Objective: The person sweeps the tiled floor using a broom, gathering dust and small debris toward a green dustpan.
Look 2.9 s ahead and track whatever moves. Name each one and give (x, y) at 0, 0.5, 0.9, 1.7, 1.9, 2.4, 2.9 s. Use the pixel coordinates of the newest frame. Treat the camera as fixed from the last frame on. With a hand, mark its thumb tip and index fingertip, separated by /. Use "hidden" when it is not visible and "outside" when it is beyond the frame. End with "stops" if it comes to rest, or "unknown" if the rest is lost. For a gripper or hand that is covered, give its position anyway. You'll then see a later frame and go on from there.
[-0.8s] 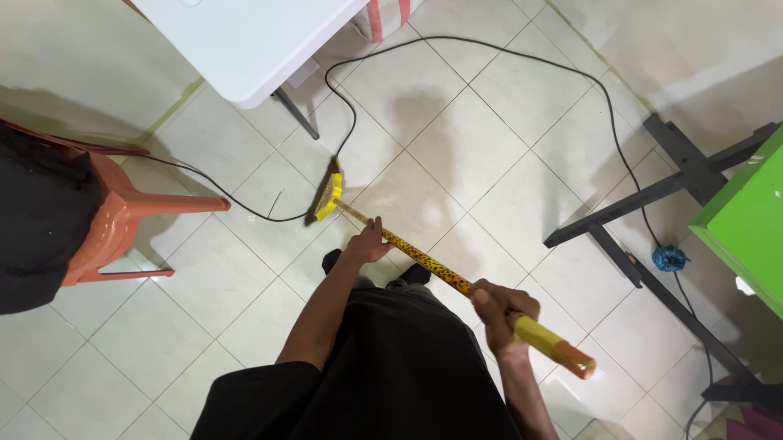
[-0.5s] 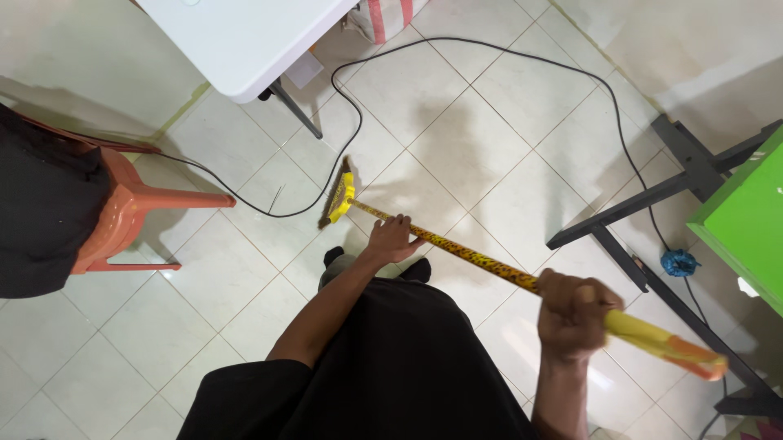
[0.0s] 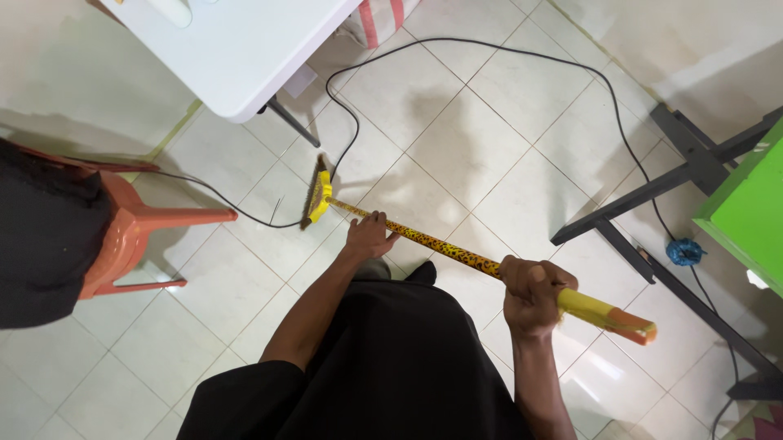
yellow broom with leopard-print handle: (434, 246) (390, 218) (387, 217) (448, 227) (464, 232) (495, 256) (529, 267)
left hand: (399, 234)/(380, 216) (372, 212)/(360, 188) (376, 213)/(366, 189) (410, 214)/(403, 193) (424, 215)/(418, 191) (457, 234)/(445, 214) (488, 250)/(479, 226)
right hand: (536, 267)/(543, 298) (422, 231)/(445, 262) (419, 229)/(440, 261) (534, 262)/(545, 296) (555, 271)/(565, 305) (568, 287)/(575, 317) (628, 306)/(641, 346)

